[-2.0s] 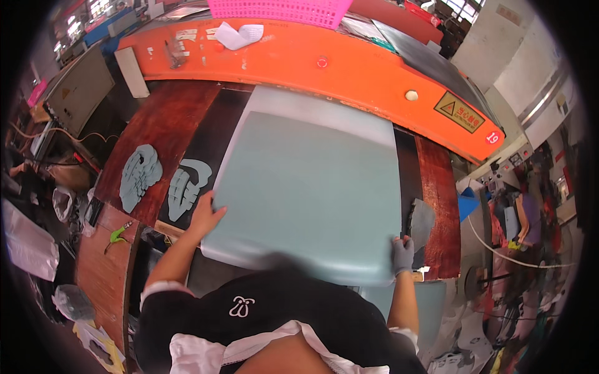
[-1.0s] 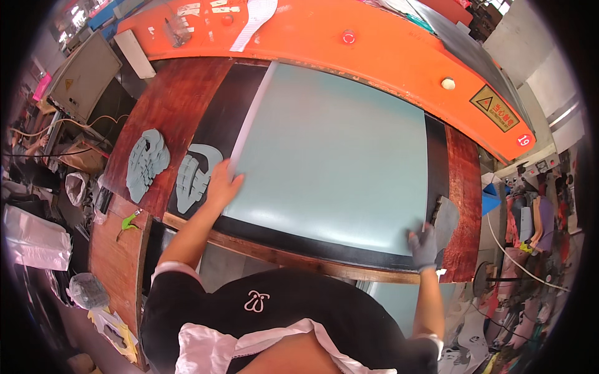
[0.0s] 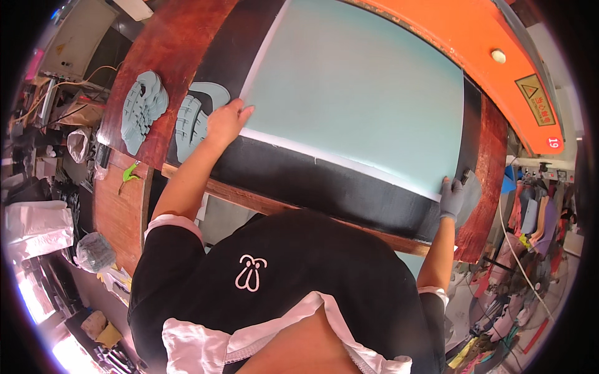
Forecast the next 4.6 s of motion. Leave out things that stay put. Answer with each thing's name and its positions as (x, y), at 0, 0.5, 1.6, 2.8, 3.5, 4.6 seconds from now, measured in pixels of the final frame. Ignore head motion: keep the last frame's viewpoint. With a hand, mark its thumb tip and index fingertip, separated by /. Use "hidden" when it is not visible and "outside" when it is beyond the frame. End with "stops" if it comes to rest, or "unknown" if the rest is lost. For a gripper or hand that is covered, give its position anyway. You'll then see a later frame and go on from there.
teal material sheet: (360, 93) (359, 92) (355, 100) (359, 97) (373, 86) (369, 96)
grey metal cutting die: (471, 194) (471, 194) (471, 194) (468, 192) (317, 105) (278, 94)
left hand: (251, 112)/(239, 110) (234, 77)/(246, 71) (251, 118)/(237, 128) (380, 166)/(384, 143) (216, 134)/(220, 120) (238, 52)/(250, 42)
right hand: (445, 179)/(448, 182) (450, 173)/(448, 179) (453, 195)/(449, 205) (461, 192)/(478, 189) (289, 111)/(323, 86) (245, 141)/(255, 110)

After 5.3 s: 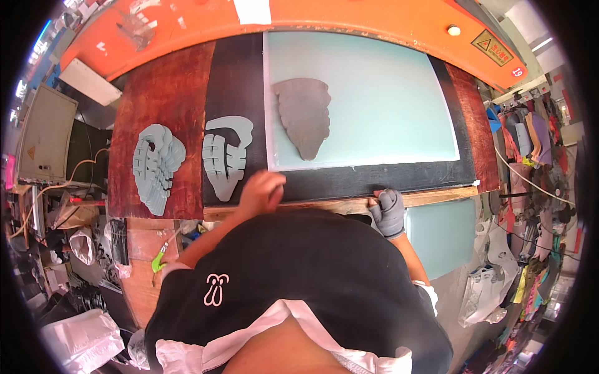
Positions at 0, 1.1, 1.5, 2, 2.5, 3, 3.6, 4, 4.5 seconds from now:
grey metal cutting die: (304, 114) (304, 114) (304, 114) (304, 114) (301, 118) (302, 108) (350, 105) stops
wooden sliding table with black mat: (304, 122) (344, 144) (338, 138) (330, 140) (302, 137) (309, 113) stops
left hand: (279, 185)/(281, 177) (300, 157)/(297, 162) (306, 156)/(301, 160) (329, 177)/(319, 177) (321, 215)/(313, 214) (291, 176)/(289, 158) (289, 165)/(293, 148) stops
right hand: (368, 198)/(376, 190) (454, 122)/(448, 124) (386, 158)/(389, 153) (403, 168)/(405, 168) (310, 161)/(329, 129) (287, 132)/(305, 101) (338, 126)/(354, 103) stops

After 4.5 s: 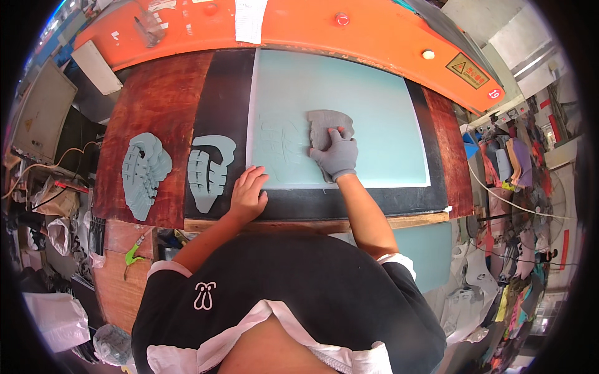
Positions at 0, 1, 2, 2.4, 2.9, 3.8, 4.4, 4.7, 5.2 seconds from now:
grey metal cutting die: (329, 138) (328, 138) (329, 166) hidden hidden (306, 211) (178, 90) (298, 78) (314, 106)
wooden sliding table with black mat: (290, 138) (290, 138) (310, 174) (312, 161) (303, 156) (267, 168) (235, 117) stops
left hand: (262, 194)/(266, 177) (264, 196)/(267, 179) (296, 212)/(286, 215) (274, 180)/(268, 184) (276, 178)/(270, 182) (250, 299)/(240, 304) (135, 201)/(132, 175) (180, 164)/(184, 138) (225, 175)/(227, 153)
right hand: (313, 152)/(333, 131) (335, 146)/(349, 134) (411, 187)/(403, 187) (422, 161)/(416, 162) (359, 185)/(363, 182) (307, 237)/(341, 203) (149, 99)/(196, 73) (269, 85)/(300, 63) (294, 113)/(319, 95)

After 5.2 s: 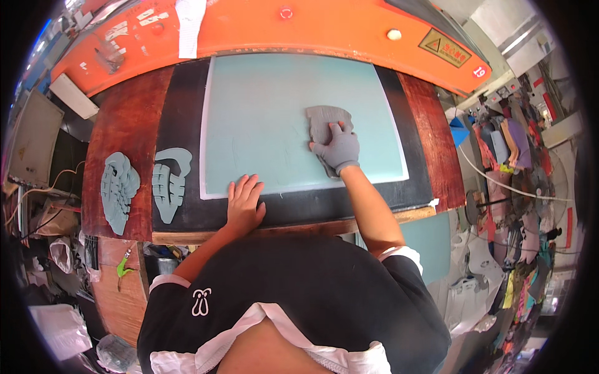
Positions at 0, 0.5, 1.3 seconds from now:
grey metal cutting die: (329, 135) (368, 146) hidden
wooden sliding table with black mat: (270, 142) (312, 152) (327, 153)
left hand: (260, 205)/(261, 188) (300, 219)/(298, 221) (328, 174)/(321, 178)
right hand: (314, 145)/(334, 126) (380, 206)/(384, 204) (456, 138)/(449, 137)

